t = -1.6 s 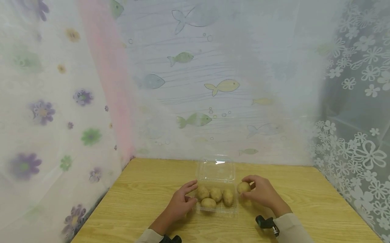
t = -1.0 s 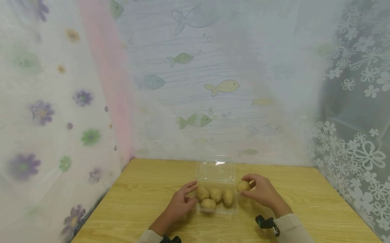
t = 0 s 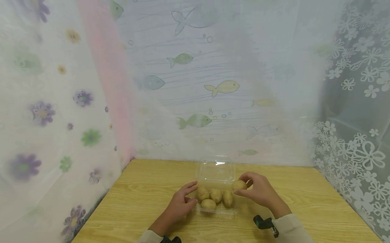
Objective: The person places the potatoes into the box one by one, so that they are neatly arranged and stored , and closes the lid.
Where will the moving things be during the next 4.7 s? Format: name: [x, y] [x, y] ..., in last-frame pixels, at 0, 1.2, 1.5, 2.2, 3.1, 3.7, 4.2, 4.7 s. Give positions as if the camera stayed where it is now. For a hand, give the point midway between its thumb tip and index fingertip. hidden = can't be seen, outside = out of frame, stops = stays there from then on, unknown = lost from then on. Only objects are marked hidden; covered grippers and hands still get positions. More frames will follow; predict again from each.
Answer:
small yellow potato: [239, 186] [232, 196] [231, 197] [229, 200] [227, 203] [227, 206] stops
right hand: [234, 186] [228, 196] [227, 198] [226, 200] [224, 205] stops

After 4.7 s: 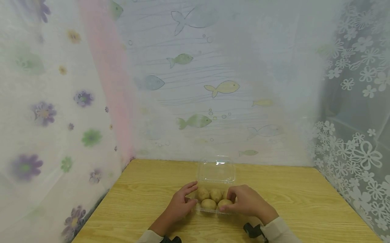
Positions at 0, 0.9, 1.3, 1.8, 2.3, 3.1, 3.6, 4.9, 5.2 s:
left hand: [197, 192] [196, 192] [196, 192] [196, 193] [197, 194] [198, 193] [198, 193] [193, 175] [194, 171]
right hand: [223, 206] [223, 205] [223, 205] [223, 207] [224, 208] [225, 208] [225, 208] [236, 173] [234, 171]

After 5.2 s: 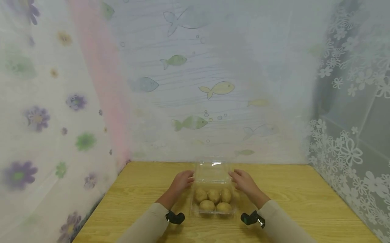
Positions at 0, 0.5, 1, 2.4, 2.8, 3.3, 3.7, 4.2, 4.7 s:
clear plastic box with hinged lid: [213, 188] [213, 187] [213, 188] [214, 198] stops
left hand: [191, 171] [191, 168] [191, 169] [188, 181] [190, 183] [191, 187] [190, 191] [190, 207] [191, 211]
right hand: [230, 170] [229, 170] [230, 172] [235, 186] [235, 188] [234, 191] [236, 195] [236, 204] [235, 213]

